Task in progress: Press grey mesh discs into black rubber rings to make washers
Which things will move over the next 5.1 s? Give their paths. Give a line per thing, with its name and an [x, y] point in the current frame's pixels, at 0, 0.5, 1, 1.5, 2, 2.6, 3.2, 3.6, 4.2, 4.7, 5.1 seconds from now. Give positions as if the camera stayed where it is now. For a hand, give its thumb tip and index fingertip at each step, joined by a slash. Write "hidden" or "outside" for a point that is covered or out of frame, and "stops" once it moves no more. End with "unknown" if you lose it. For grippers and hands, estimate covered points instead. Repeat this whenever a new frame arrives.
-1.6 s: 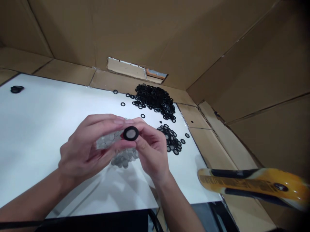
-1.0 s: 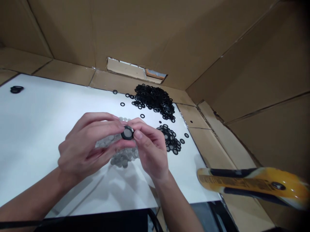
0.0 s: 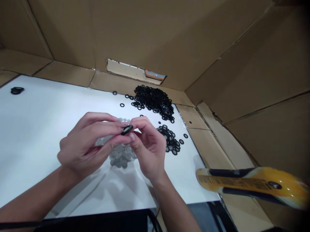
black rubber ring: [127, 130] [127, 123] stops
grey mesh disc: [127, 129] [127, 124] stops
left hand: [127, 135]/[128, 133] [126, 128]/[126, 128] [129, 123]/[129, 124] [130, 123]/[129, 124] [131, 124]/[128, 125] [129, 123]/[127, 125] [129, 123]/[127, 125] [128, 122]/[127, 125] [131, 123]/[132, 124] [130, 122]/[131, 125] [130, 123]/[128, 124]
right hand: [127, 133]/[126, 132] [131, 125]/[131, 127] [132, 126]/[130, 129] [132, 125]/[131, 128] [133, 123]/[132, 128] [131, 123]/[130, 128] [131, 122]/[130, 128] [130, 121]/[130, 127] [132, 122]/[130, 128] stops

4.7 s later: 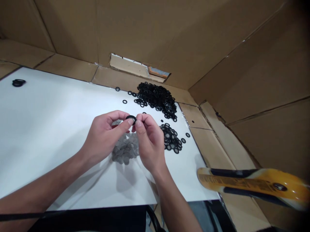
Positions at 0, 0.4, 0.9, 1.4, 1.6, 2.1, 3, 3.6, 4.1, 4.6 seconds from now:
black rubber ring: [131, 120] [131, 119] [132, 120] [136, 121] [136, 120] [131, 121] [134, 121] [135, 122] [132, 120] [134, 137]
grey mesh disc: [131, 121] [131, 120] [132, 120] [137, 121] [136, 120] [131, 121] [134, 121] [135, 122] [133, 120] [134, 137]
left hand: [136, 119]/[136, 122] [135, 119]/[133, 121] [136, 119]/[133, 124] [139, 125]/[135, 124] [138, 123]/[134, 122] [137, 122]/[137, 121] [138, 121]/[137, 121] [138, 124]/[133, 123] [134, 119]/[133, 122] unknown
right hand: [138, 119]/[135, 125] [136, 120]/[135, 123] [136, 118]/[136, 126] [139, 120]/[136, 125] [139, 119]/[135, 124] [135, 120]/[136, 122] [140, 119]/[138, 123] [139, 122]/[133, 125] [138, 122]/[136, 125] [143, 136]/[139, 136]

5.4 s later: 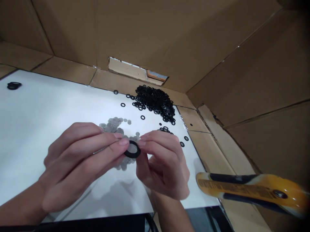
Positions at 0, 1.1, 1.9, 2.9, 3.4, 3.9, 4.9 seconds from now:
black rubber ring: [132, 149] [133, 163] [137, 142] [136, 155] [129, 134] [130, 130] [132, 131]
grey mesh disc: [132, 148] hidden hidden [136, 155] [133, 141] [130, 130] [132, 132]
left hand: [115, 151]/[138, 143] [109, 155]/[133, 167] [119, 147]/[142, 133] [114, 161]/[135, 160] [127, 137]/[131, 134] [131, 130]/[130, 129] [133, 131]/[133, 132]
right hand: [137, 145]/[136, 147] [142, 148]/[138, 158] [132, 146]/[135, 144] [135, 148]/[137, 146] [136, 134]/[135, 134] [136, 131]/[134, 135] [139, 125]/[138, 129]

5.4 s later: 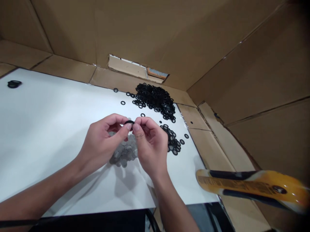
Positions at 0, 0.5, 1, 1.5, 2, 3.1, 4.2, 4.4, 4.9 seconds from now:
black rubber ring: [129, 124] [129, 125] [128, 126] [129, 124] [127, 123] [132, 153] [129, 127] [128, 126] [132, 123]
grey mesh disc: [130, 127] [129, 125] [128, 127] [129, 124] hidden [132, 153] hidden hidden [132, 123]
left hand: [132, 124]/[130, 126] [132, 124]/[131, 126] [131, 125]/[129, 127] [131, 123]/[130, 125] [130, 123]/[129, 125] [125, 150]/[122, 158] [124, 128]/[126, 126] [121, 127]/[123, 126] [133, 130]/[133, 124]
right hand: [134, 123]/[133, 128] [134, 123]/[134, 127] [133, 122]/[133, 128] [133, 121]/[132, 124] [132, 123]/[132, 126] [144, 145]/[138, 142] [137, 128]/[136, 133] [136, 127]/[136, 133] [137, 121]/[136, 126]

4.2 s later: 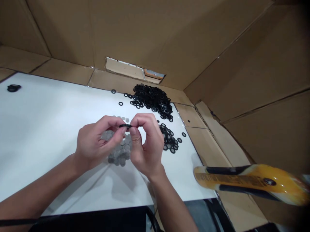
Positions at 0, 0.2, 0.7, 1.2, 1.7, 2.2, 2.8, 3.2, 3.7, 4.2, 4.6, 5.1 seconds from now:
black rubber ring: [125, 126] [124, 125] [128, 123] [128, 121] [125, 122] [125, 120] [123, 124] [126, 122] [126, 119] [122, 119] [109, 107] [109, 107]
left hand: [121, 127]/[123, 126] [118, 126]/[120, 125] [129, 128]/[129, 124] [128, 124]/[129, 124] [128, 125]/[129, 126] [129, 120]/[127, 123] [128, 122]/[127, 126] [130, 125]/[131, 124] [128, 123]/[127, 120] [124, 118]/[123, 119] [109, 104]/[110, 106] [110, 105]/[111, 107]
right hand: [133, 126]/[131, 131] [131, 126]/[131, 131] [133, 120]/[132, 125] [131, 122]/[132, 127] [130, 120]/[128, 128] [130, 119]/[131, 121] [127, 120]/[126, 128] [132, 118]/[130, 122] [129, 121]/[128, 121] [129, 120]/[130, 125] [127, 122]/[126, 122] [127, 134]/[120, 135]

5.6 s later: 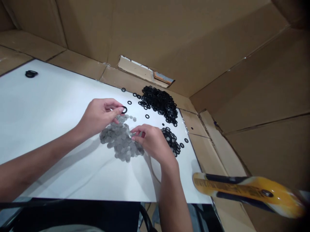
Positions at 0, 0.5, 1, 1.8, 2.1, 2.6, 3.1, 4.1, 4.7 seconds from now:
black rubber ring: [124, 110] [123, 117] [125, 119] [130, 124] [129, 125] [128, 122] [128, 124] [127, 121] [127, 124]
grey mesh disc: hidden [125, 141] [130, 130] [130, 125] [129, 124] [128, 120] [130, 120] [129, 119] [127, 124]
left hand: [127, 108]/[125, 112] [125, 116]/[125, 117] [126, 119]/[126, 120] [130, 128]/[131, 127] [132, 126]/[132, 128] [130, 120]/[133, 125] [131, 125]/[128, 127] [130, 122]/[128, 125] [127, 126]/[126, 129]
right hand: [134, 136]/[130, 133] [128, 141]/[128, 142] [129, 131]/[130, 130] [129, 124]/[133, 125] [128, 127]/[130, 123] [129, 122]/[128, 120] [129, 125]/[129, 125] [127, 123]/[129, 126] [129, 123]/[130, 128]

